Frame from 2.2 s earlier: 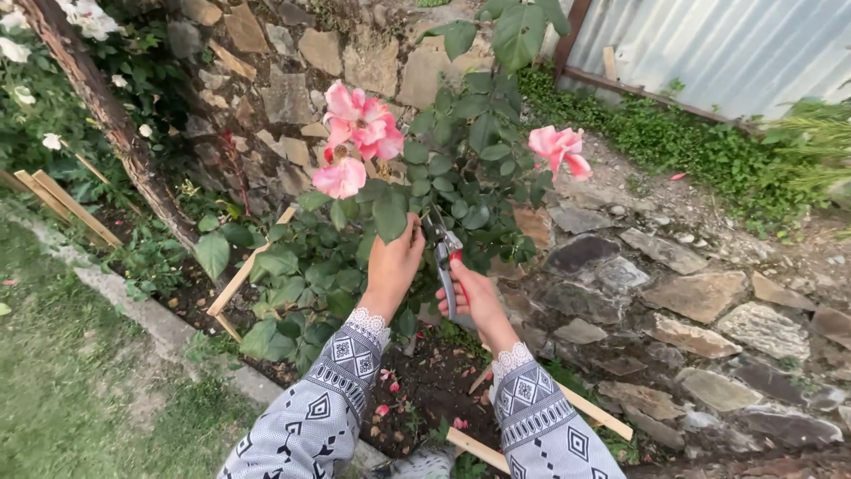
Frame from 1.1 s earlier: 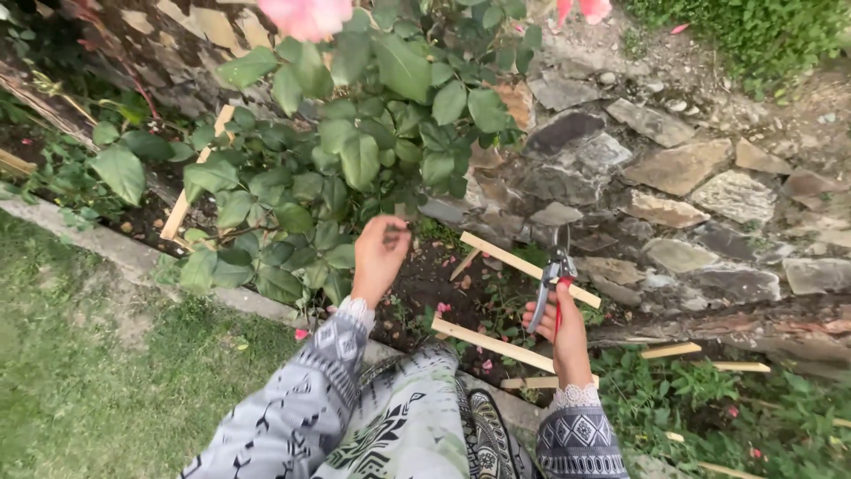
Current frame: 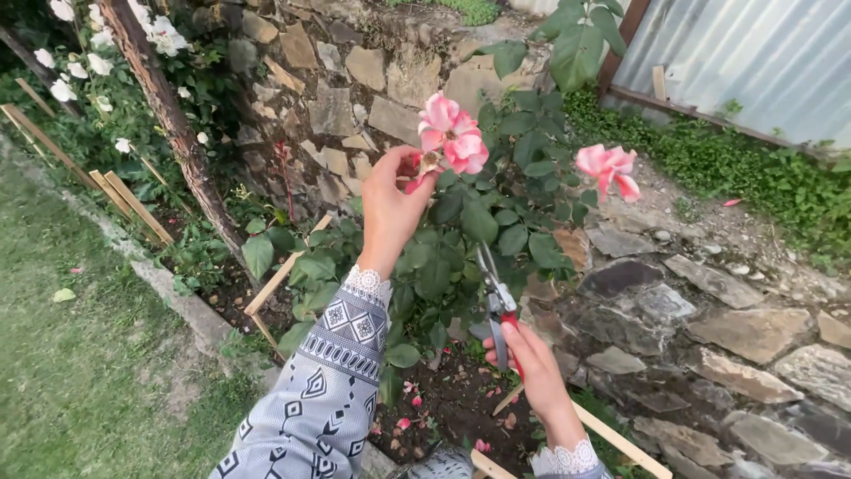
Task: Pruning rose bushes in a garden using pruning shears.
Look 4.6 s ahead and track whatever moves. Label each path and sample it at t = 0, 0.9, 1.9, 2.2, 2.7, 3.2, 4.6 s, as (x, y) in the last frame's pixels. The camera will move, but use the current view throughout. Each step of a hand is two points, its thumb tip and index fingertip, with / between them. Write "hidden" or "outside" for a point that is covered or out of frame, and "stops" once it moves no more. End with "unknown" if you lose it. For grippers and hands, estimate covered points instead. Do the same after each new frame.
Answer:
red-handled pruning shears: (501, 309) (380, 292) (444, 320) (572, 379) (517, 354) (418, 286) (409, 302)
pale pink rose bloom: (423, 165) (315, 224) (373, 279) (533, 275) hidden hidden hidden
pink rose bloom: (453, 133) (453, 133) (453, 133) (453, 133) (440, 134) (346, 206) (338, 254)
left hand: (437, 171)/(422, 153) (326, 257)/(320, 240) (373, 278)/(374, 264) (515, 319)/(525, 284) (439, 165)/(414, 148) (360, 223)/(358, 206) (357, 265)/(363, 255)
right hand: (511, 326)/(494, 327) (391, 311)/(380, 312) (453, 341)/(442, 343) (578, 403)/(555, 407) (528, 378)/(507, 382) (437, 301)/(409, 316) (431, 315)/(407, 349)

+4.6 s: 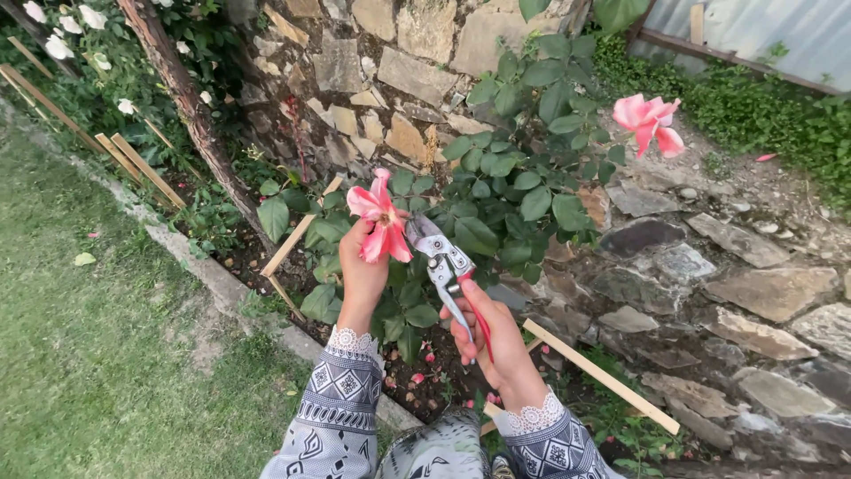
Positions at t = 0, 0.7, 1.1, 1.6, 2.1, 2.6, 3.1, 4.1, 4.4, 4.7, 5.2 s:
red-handled pruning shears: (449, 269) (593, 337) (685, 379) (665, 345) (565, 264) (552, 256) (555, 248) hidden hidden hidden outside
pink rose bloom: (380, 218) (543, 259) (678, 356) (678, 356) (678, 356) (678, 356) (678, 356) hidden hidden hidden hidden
pink rose bloom with drooping petals: (648, 122) (648, 122) (648, 122) (670, 135) (519, 212) (497, 217) (497, 210) hidden hidden hidden hidden
left hand: (393, 229)/(399, 218) (523, 282)/(527, 260) (639, 191)/(637, 160) (627, 148)/(645, 132) (517, 216)/(517, 205) (513, 217)/(506, 215) (518, 219)/(511, 217) outside outside outside outside
right hand: (473, 283)/(447, 316) (612, 360)/(562, 360) (703, 401)/(645, 392) (678, 364)/(625, 364) (579, 278)/(556, 294) (569, 264)/(551, 283) (567, 259)/(550, 283) unknown

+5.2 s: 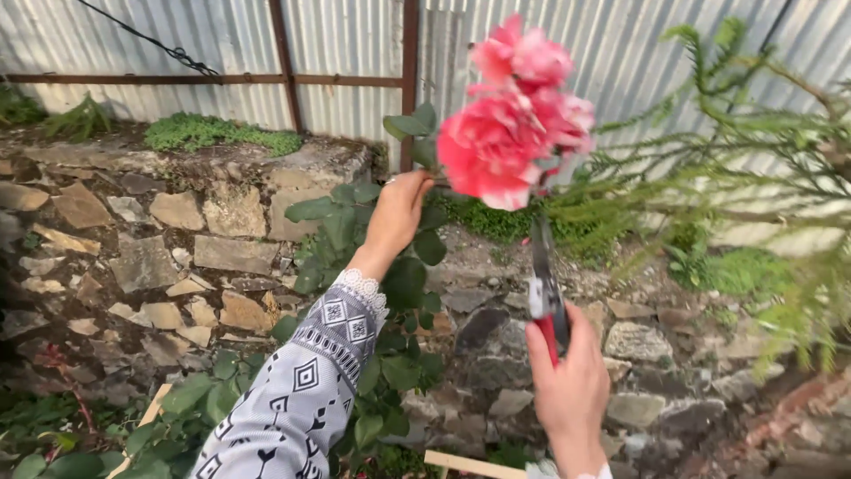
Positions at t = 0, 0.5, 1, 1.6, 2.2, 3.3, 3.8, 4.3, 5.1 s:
red-handled pruning shears: (545, 299) (402, 269) (384, 248) (397, 275) (421, 264) (425, 269) (422, 262) (433, 251) hidden
tall stem with cluster of deep pink roses: (515, 117) (338, 112) (298, 123) (288, 117) (343, 119) (384, 135) (377, 136) (340, 118) (532, 276)
left hand: (428, 186)/(428, 178) (349, 199)/(351, 170) (325, 203)/(319, 177) (322, 199)/(319, 181) (345, 198)/(337, 172) (375, 212)/(366, 196) (377, 217)/(370, 201) (363, 203)/(353, 184) (429, 273)/(434, 257)
right hand: (533, 333)/(571, 309) (397, 304)/(446, 266) (390, 279)/(429, 246) (403, 303)/(426, 285) (420, 292)/(440, 272) (415, 291)/(440, 274) (417, 282)/(438, 271) (431, 278)/(438, 284) (516, 375)/(504, 375)

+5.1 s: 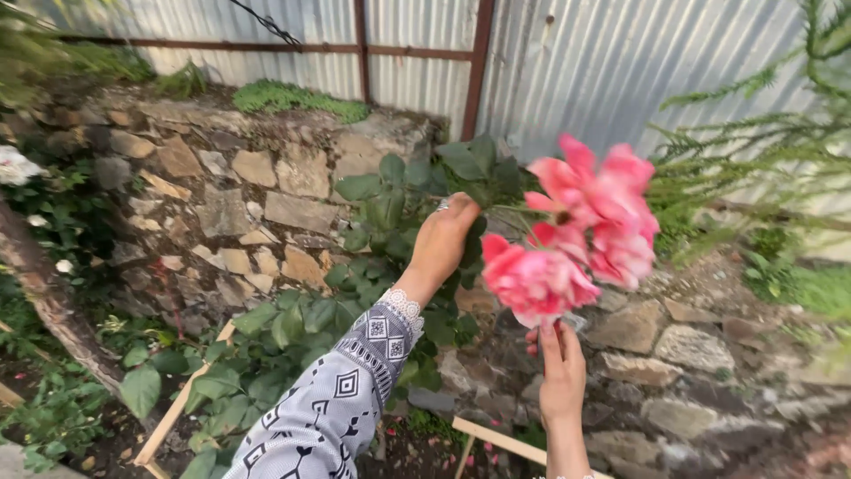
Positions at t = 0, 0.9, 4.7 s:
tall stem with cluster of deep pink roses: (574, 233) (623, 215) hidden
left hand: (468, 227)/(474, 211) (499, 215)/(510, 207) unknown
right hand: (551, 331)/(539, 331) (567, 445)/(577, 450) unknown

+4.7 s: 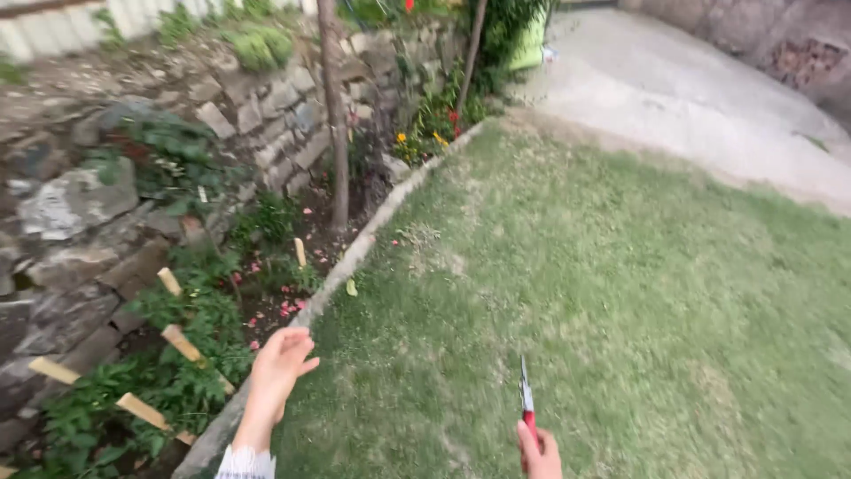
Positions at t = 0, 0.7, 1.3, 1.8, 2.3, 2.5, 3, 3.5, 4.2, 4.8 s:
red-handled pruning shears: (528, 403) (587, 258) (574, 196) (542, 151) (518, 118) (505, 78) (471, 57) (443, 45) (429, 39) (401, 18)
small wilted red rose: hidden hidden hidden outside outside outside outside outside (376, 2) (383, 18)
left hand: (306, 348)/(306, 337) (451, 244)/(435, 238) (481, 149)/(474, 149) (475, 124)/(470, 124) (459, 93)/(456, 93) (447, 57)/(446, 57) (436, 71)/(433, 73) (416, 19)/(413, 18) (377, 4)/(368, 7) (382, 21)/(378, 21)
right hand: (526, 424)/(531, 425) (590, 265)/(593, 271) (579, 200)/(574, 211) unknown

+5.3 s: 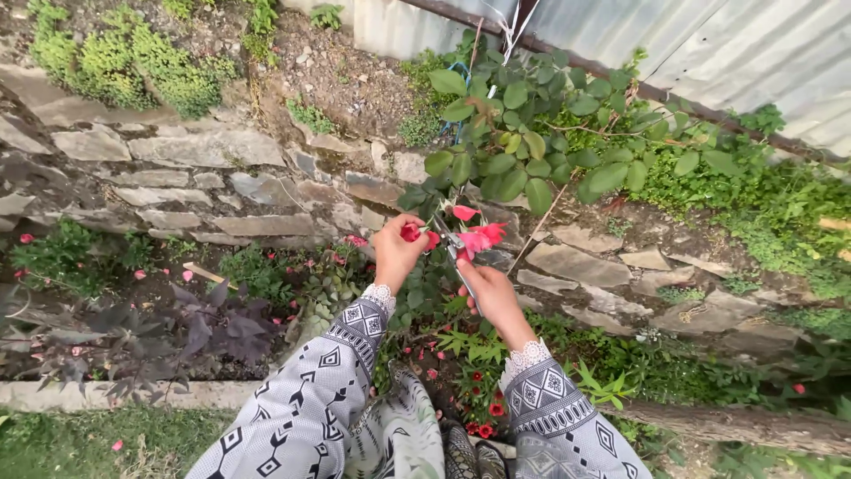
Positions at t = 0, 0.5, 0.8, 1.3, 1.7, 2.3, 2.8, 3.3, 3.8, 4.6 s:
red-handled pruning shears: (459, 254) (462, 254) (493, 286) (502, 306) (508, 286) (514, 250) (528, 291) (483, 247) (470, 232) (462, 231)
small wilted red rose: (416, 236) (416, 239) (433, 304) hidden hidden hidden hidden hidden hidden hidden
red rose bloom: (481, 237) (481, 237) (481, 237) (481, 215) (485, 225) (485, 215) (492, 216) (436, 226) (432, 226) (413, 249)
left hand: (424, 235)/(420, 225) (425, 241)/(421, 232) (444, 279)/(444, 252) (474, 216)/(462, 183) (459, 218)/(464, 210) (450, 244)/(457, 225) (482, 188)/(490, 184) (434, 209)/(438, 201) (430, 213)/(427, 202) (429, 238)/(425, 229)
right hand: (462, 263)/(460, 282) (468, 266)/(464, 289) (499, 298)/(489, 315) (511, 321)/(498, 332) (516, 301)/(503, 314) (523, 260)/(523, 282) (538, 300)/(527, 316) (493, 258)/(491, 279) (476, 242)/(487, 262) (482, 229)/(459, 261)

